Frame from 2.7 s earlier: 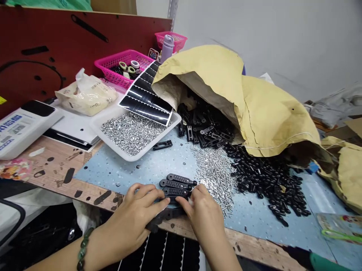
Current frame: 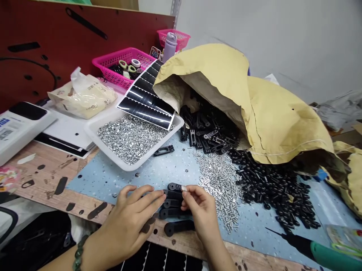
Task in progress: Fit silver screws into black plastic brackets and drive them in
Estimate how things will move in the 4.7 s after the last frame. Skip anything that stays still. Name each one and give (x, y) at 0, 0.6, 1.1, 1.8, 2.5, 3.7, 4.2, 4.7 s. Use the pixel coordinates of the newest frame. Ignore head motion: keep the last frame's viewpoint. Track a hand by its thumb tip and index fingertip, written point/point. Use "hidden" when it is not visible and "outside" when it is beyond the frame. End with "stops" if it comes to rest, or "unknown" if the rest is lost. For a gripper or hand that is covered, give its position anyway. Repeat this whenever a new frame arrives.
bunch of assembled black plastic brackets: (175, 209) (175, 209) (178, 209) (182, 210) (178, 209) hidden hidden (160, 232)
strip of black adhesive pads: (148, 224) (155, 224) (147, 201) (166, 212) hidden hidden hidden hidden
left hand: (149, 212)/(168, 197) (156, 213)/(173, 194) (153, 198)/(169, 177) (166, 205)/(181, 188) (174, 221)/(187, 182) unknown
right hand: (183, 190)/(182, 192) (183, 192)/(184, 193) (184, 210)/(177, 209) (187, 185)/(185, 189) (188, 216)/(179, 203) unknown

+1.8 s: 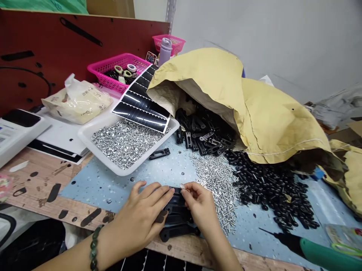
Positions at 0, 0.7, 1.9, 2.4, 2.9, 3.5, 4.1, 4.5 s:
bunch of assembled black plastic brackets: (177, 214) (173, 213) hidden hidden (152, 241) (165, 208) (163, 204) (163, 204)
strip of black adhesive pads: (161, 217) hidden hidden hidden hidden hidden (127, 213) outside
left hand: (162, 209)/(177, 192) (170, 225)/(182, 186) unknown
right hand: (183, 188)/(181, 192) (183, 220)/(174, 207) unknown

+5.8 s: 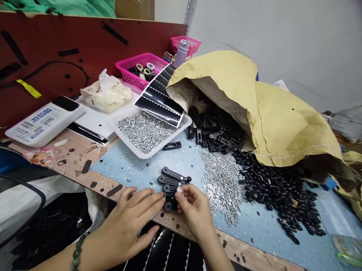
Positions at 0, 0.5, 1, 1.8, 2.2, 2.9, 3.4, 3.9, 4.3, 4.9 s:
strip of black adhesive pads: hidden hidden hidden hidden hidden outside (183, 252) (158, 211) (160, 208) hidden
sheet of black adhesive pads: (173, 251) (173, 251) (173, 251) (173, 268) (171, 258) (170, 248) (165, 242) stops
left hand: (152, 218)/(168, 202) (156, 216)/(171, 201) (160, 216)/(171, 200) (197, 255)/(212, 251) (201, 256)/(214, 251) outside/(215, 269) (176, 251)/(197, 239) (153, 206)/(169, 195) (156, 203)/(171, 192) (165, 205)/(174, 192)
right hand: (177, 192)/(178, 195) (176, 191)/(176, 192) (180, 199)/(180, 187) (208, 244)/(204, 236) (215, 252)/(208, 245) outside (190, 259)/(200, 234) (187, 193)/(185, 192) (183, 188)/(181, 192) (184, 184)/(186, 183)

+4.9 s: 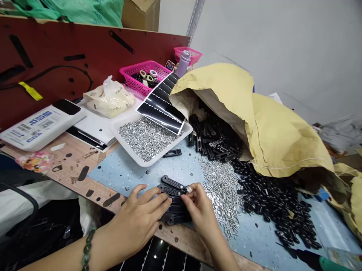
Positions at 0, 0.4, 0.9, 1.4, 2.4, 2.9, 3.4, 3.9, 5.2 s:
left hand: (164, 217)/(174, 202) (165, 217)/(175, 201) (165, 217)/(175, 202) (164, 216)/(174, 202) (148, 206)/(166, 192) (153, 205)/(170, 191) (152, 198)/(162, 173) (153, 197)/(170, 181) (175, 212)/(189, 188)
right hand: (184, 194)/(186, 193) (183, 196)/(187, 195) (184, 196)/(186, 194) (184, 196)/(188, 195) (177, 189)/(173, 191) (178, 190)/(179, 189) (181, 202)/(179, 203) (177, 180)/(176, 185) (187, 221)/(185, 201)

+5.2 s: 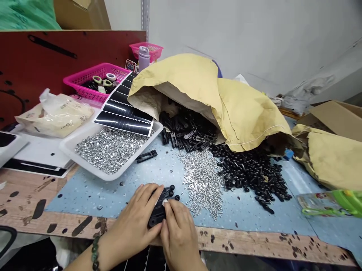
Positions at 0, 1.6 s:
left hand: (157, 215)/(166, 187) outside/(18, 267)
right hand: (170, 220)/(164, 202) (154, 227)/(142, 225)

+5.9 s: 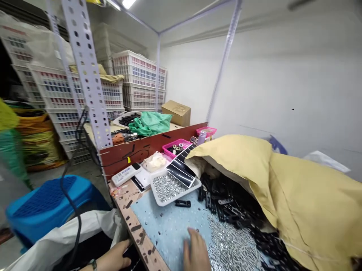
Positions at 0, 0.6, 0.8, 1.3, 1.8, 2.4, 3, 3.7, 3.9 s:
slotted black plastic bracket: (183, 203) (178, 228) (174, 235) (194, 212) (208, 219) (188, 235) (187, 223) (193, 252) (191, 249)
small black plastic link: hidden hidden hidden (282, 248) (245, 243) (199, 236) (197, 222) (200, 259) (196, 254)
left hand: (129, 264)/(139, 244) (131, 253)/(138, 247) (166, 240)/(176, 224) (199, 216)/(197, 215) (210, 220)/(211, 225) (193, 238)/(196, 237) (194, 229)/(191, 232) (194, 247)/(199, 253) (192, 249)/(197, 254)

